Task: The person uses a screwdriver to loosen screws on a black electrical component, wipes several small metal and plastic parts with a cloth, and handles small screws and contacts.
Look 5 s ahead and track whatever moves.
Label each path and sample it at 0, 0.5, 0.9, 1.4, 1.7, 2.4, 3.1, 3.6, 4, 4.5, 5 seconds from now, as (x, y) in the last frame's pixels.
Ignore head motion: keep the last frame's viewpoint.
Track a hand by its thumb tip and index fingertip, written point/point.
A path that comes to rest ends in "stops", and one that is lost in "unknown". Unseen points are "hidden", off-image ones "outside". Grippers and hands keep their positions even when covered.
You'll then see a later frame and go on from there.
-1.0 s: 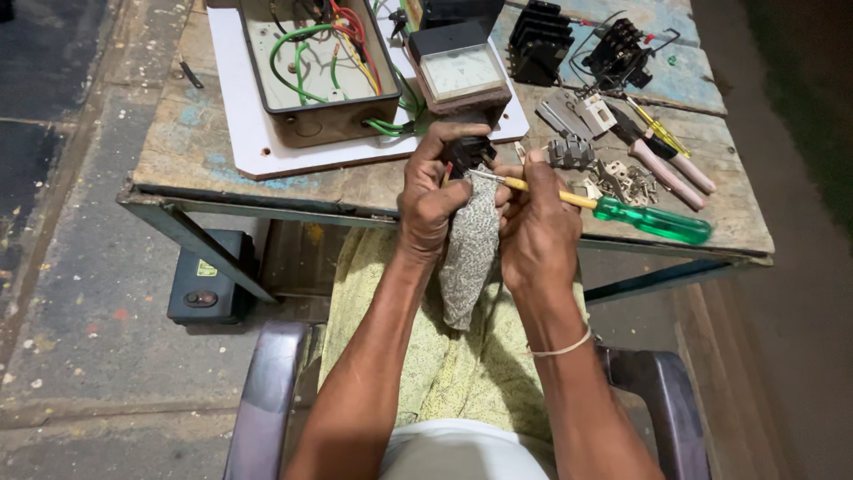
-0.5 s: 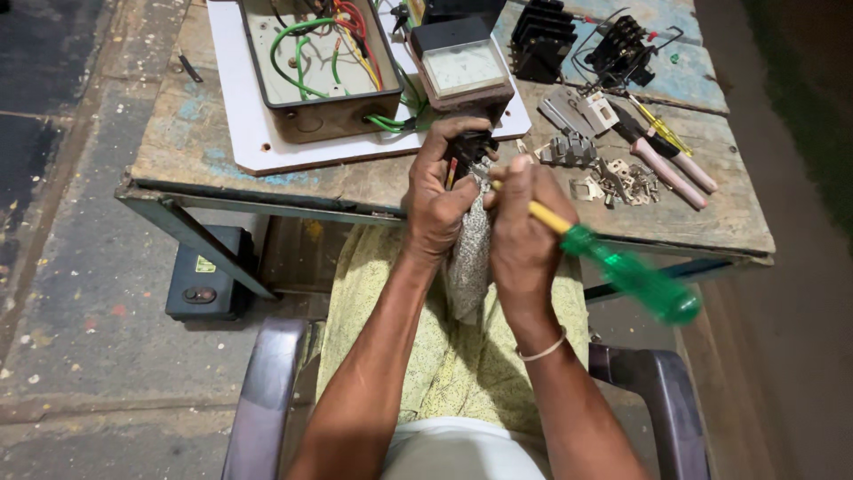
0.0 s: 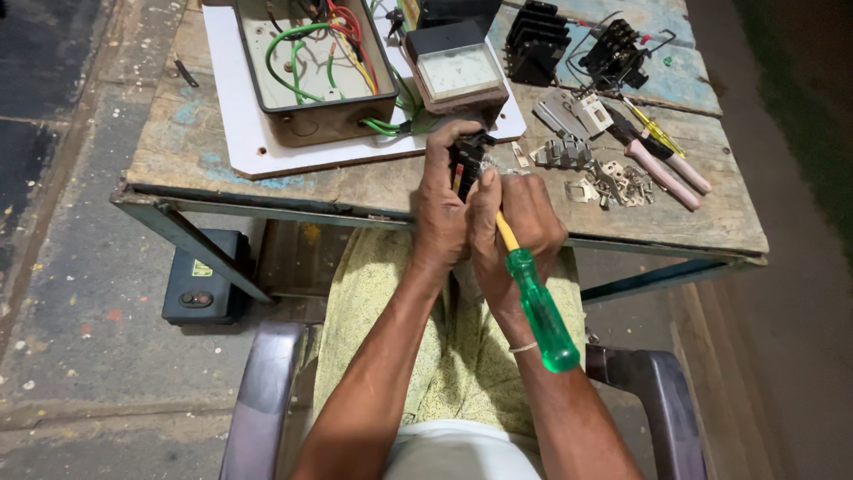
green-handled screwdriver with yellow shaft: (518, 261) (585, 251) (551, 260) (563, 252) (563, 246) (588, 210) (591, 242) (564, 258) (528, 263) (478, 262) (589, 231)
black electrical component: (468, 157) (441, 146) (440, 148) (435, 148) (445, 151) (450, 161) (432, 155) (426, 150) (425, 151) (431, 148) (435, 153)
grey speckled cloth: (469, 267) (465, 232) (454, 234) (455, 234) (455, 240) (454, 247) (452, 235) (445, 235) (450, 232) (447, 219) (453, 222)
left hand: (499, 164)/(475, 125) (452, 180)/(449, 110) (449, 186)/(445, 114) (454, 179)/(442, 114) (455, 182)/(453, 122) (437, 170)/(460, 131) (414, 163)/(439, 123) (428, 168)/(434, 122) (443, 179)/(433, 120) (445, 180)/(440, 118) (444, 186)/(447, 127)
right hand: (490, 177)/(490, 202) (547, 176)/(513, 183) (508, 179)/(487, 183) (516, 175)/(489, 185) (507, 175)/(483, 187) (523, 157)/(492, 177) (526, 177)/(499, 193) (515, 179)/(489, 183) (472, 196)/(485, 191) (453, 189)/(457, 175) (537, 159)/(479, 186)

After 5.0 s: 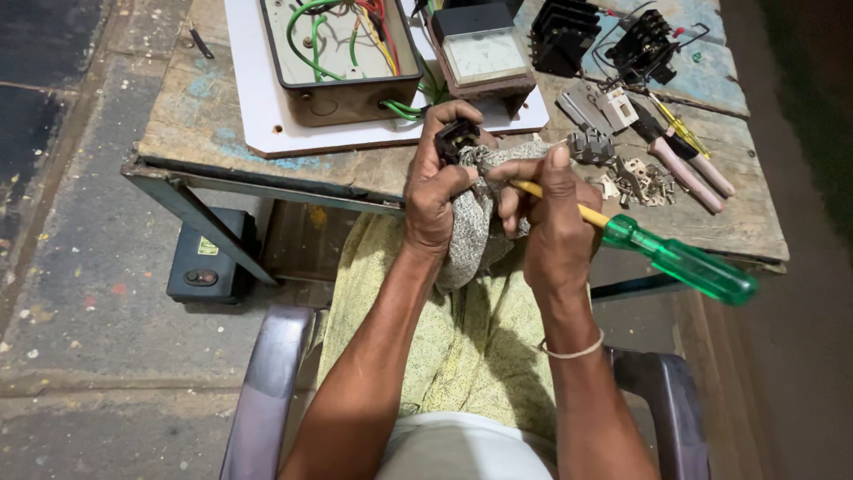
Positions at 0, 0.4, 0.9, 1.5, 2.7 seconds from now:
green-handled screwdriver with yellow shaft: (616, 229) (559, 276) (626, 209) (503, 295) (477, 276)
black electrical component: (457, 140) (470, 143) (480, 143) (481, 144) (471, 135)
grey speckled cloth: (472, 213) (474, 220) (473, 222) (516, 173) (526, 169)
left hand: (464, 175)/(471, 114) (471, 179)/(487, 126) (459, 126)/(495, 134) (462, 130)/(486, 126) (455, 130)/(470, 120)
right hand: (567, 151)/(501, 177) (507, 185)/(496, 182) (537, 169)/(520, 181) (477, 197)/(481, 198) (475, 186)/(474, 181)

